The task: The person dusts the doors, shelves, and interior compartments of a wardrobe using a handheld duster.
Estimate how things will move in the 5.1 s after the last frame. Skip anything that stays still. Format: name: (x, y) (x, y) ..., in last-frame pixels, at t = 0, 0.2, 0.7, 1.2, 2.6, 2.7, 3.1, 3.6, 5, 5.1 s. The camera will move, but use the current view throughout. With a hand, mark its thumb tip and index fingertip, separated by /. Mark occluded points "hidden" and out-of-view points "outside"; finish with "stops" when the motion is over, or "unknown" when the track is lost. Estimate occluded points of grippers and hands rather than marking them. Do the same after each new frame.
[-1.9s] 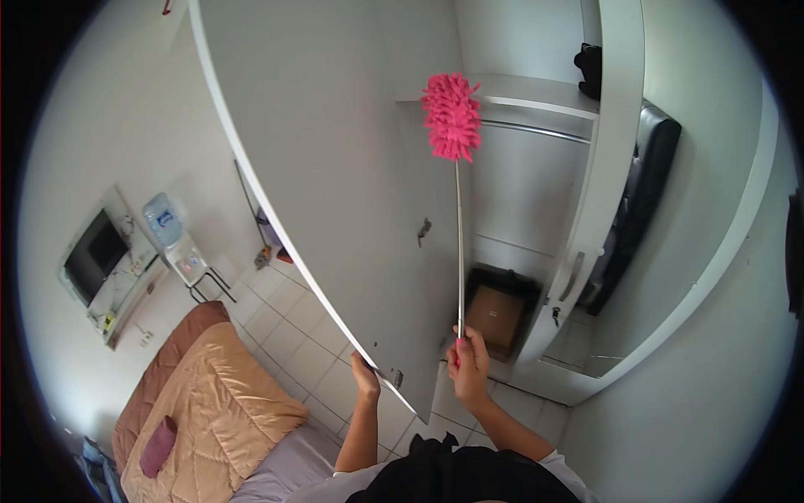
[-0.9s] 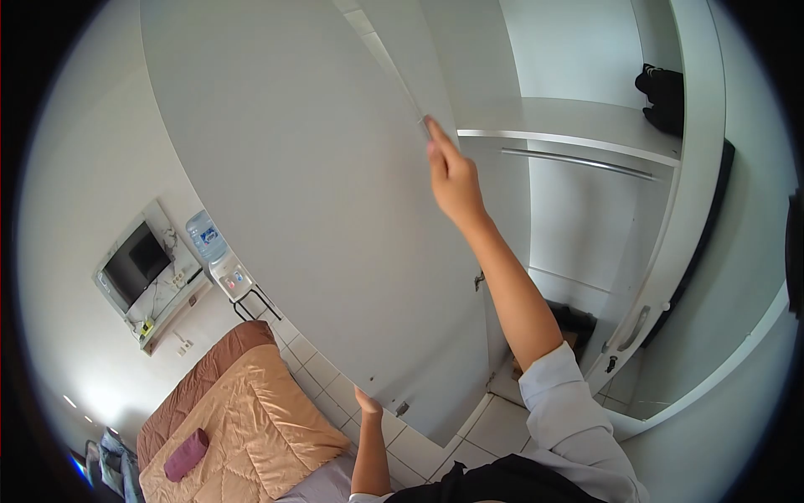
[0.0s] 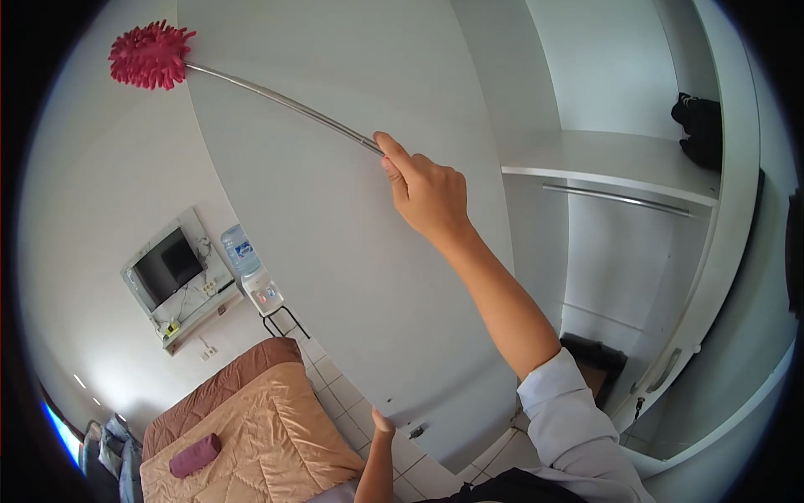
pink duster with metal handle: (167, 59) (354, 46) (408, 19) (222, 242) (385, 303) (333, 368) (406, 379) (496, 362) (507, 422) (515, 407)
plain white wardrobe door: (364, 233) (362, 234) (366, 236) (366, 239) (373, 246) (369, 256) (380, 278) (370, 280) (420, 307) (421, 310)
left hand: (378, 399)/(386, 391) (377, 398)/(385, 389) (378, 399)/(386, 390) (378, 401)/(386, 393) (374, 392)/(382, 385) (373, 394)/(382, 386) (377, 396)/(385, 386) (370, 386)/(380, 377) stops
right hand: (391, 162)/(386, 139) (418, 149)/(418, 130) (454, 222)/(461, 199) (435, 344)/(433, 330) (481, 436)/(478, 431) (470, 455)/(469, 449) (481, 483)/(480, 483) (464, 477)/(456, 485) (461, 463)/(450, 467) (462, 460)/(450, 464)

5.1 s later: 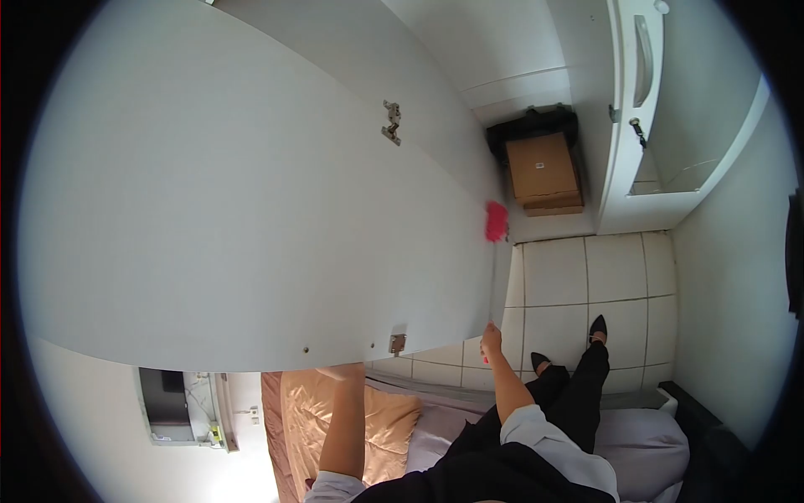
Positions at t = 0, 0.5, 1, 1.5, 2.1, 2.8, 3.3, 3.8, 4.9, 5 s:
pink duster with metal handle: (496, 228) (499, 319) (499, 261) (299, 223) (374, 131) hidden hidden hidden outside outside
plain white wardrobe door: (283, 216) (276, 216) (275, 214) (232, 223) (236, 187) (244, 168) (248, 170) (257, 173) (238, 154) (236, 158)
left hand: (309, 346)/(318, 318) (309, 351)/(320, 323) (308, 349)/(318, 319) (316, 336)/(326, 315) (318, 331)/(328, 308) (327, 334)/(337, 311) (329, 332)/(336, 312) (331, 330)/(341, 309) (326, 336)/(341, 315) (322, 335)/(337, 313)
right hand: (493, 322)/(484, 335) (485, 345)/(478, 356) (484, 334)/(476, 349) (414, 404)/(416, 416) (498, 352)/(499, 355) unknown

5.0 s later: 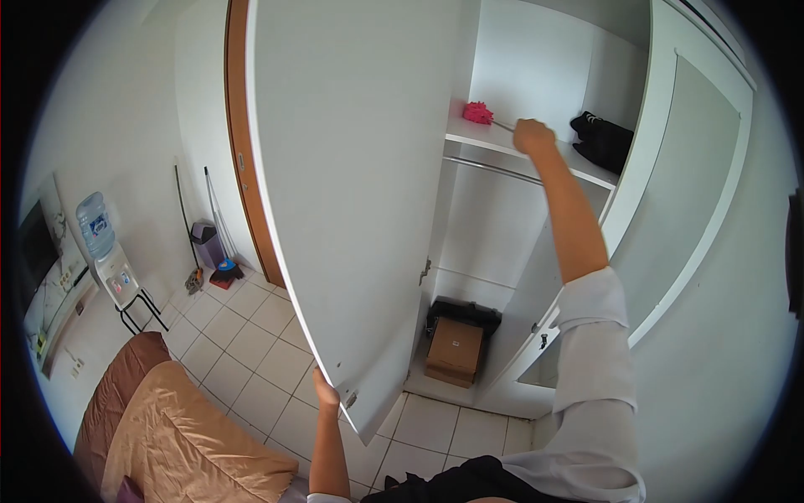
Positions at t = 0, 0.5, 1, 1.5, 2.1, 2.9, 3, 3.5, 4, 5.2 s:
pink duster with metal handle: (481, 116) (480, 116) (519, 134) (552, 146) (503, 146) (627, 191) (605, 183) (608, 146) (575, 178) (575, 145)
plain white wardrobe door: (352, 214) (351, 216) (343, 229) (345, 229) (354, 235) (366, 244) (367, 247) (372, 251) (374, 251) (342, 222)
left hand: (315, 365)/(332, 357) (317, 367)/(332, 357) (315, 365)/(323, 354) (314, 366)/(324, 354) (319, 368)/(331, 358) (327, 375)/(340, 365) (328, 375)/(342, 366) (337, 379)/(346, 367) (346, 385)/(357, 373) (311, 366)/(321, 355)
right hand: (522, 131)/(523, 134) (519, 145)/(519, 147) (562, 150)/(564, 149) (596, 167)/(595, 166) (625, 178)/(622, 171) (714, 237)/(705, 231) (690, 237)/(679, 228) (692, 207)/(681, 196) (674, 234)/(660, 215) (589, 155)/(590, 155)

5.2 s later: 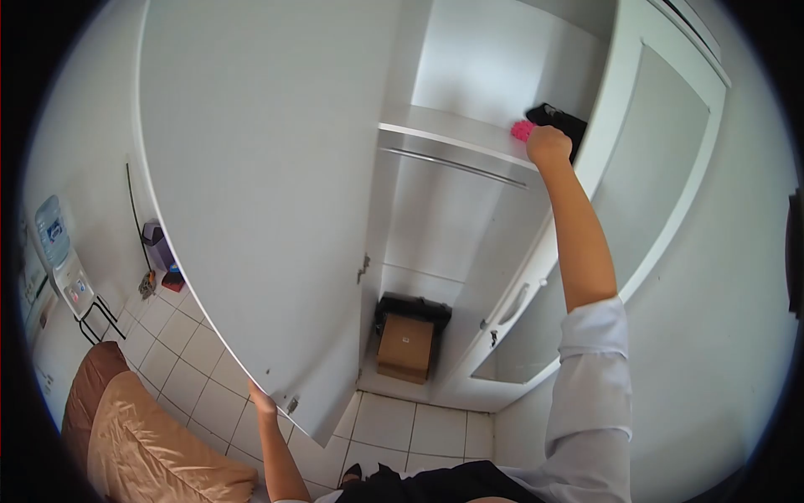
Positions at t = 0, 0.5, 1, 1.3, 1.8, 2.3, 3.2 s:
pink duster with metal handle: (523, 132) (397, 102) (462, 120) (419, 114) (378, 114) (398, 118) (406, 143)
plain white wardrobe door: (274, 220) (285, 230) (288, 231) (294, 233) (296, 235) (278, 227) (264, 213)
right hand: (538, 143)/(539, 143) (428, 109)/(431, 109) (512, 140)/(514, 136) (511, 125)/(511, 122) (490, 148)/(485, 138) (544, 214)/(536, 194) (493, 217)/(492, 208)

